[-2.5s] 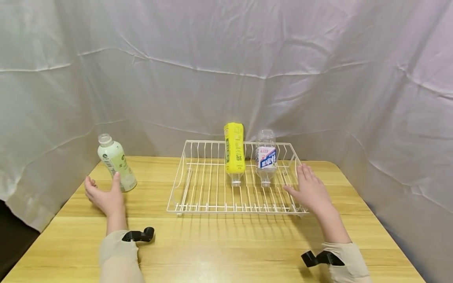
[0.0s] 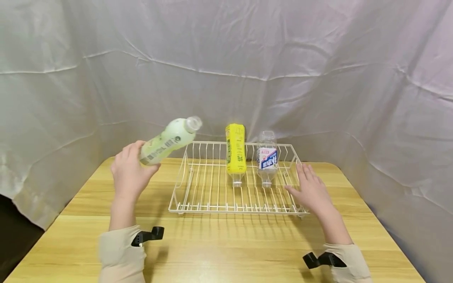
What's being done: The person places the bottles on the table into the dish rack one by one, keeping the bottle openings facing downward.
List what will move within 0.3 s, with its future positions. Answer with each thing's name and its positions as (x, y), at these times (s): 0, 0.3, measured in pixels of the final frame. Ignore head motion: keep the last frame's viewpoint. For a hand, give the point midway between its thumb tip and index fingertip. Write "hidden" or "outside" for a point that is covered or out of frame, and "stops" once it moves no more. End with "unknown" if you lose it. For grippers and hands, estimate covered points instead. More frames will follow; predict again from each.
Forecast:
pale green plastic bottle: (168, 142) (199, 149)
left hand: (154, 154) (176, 157)

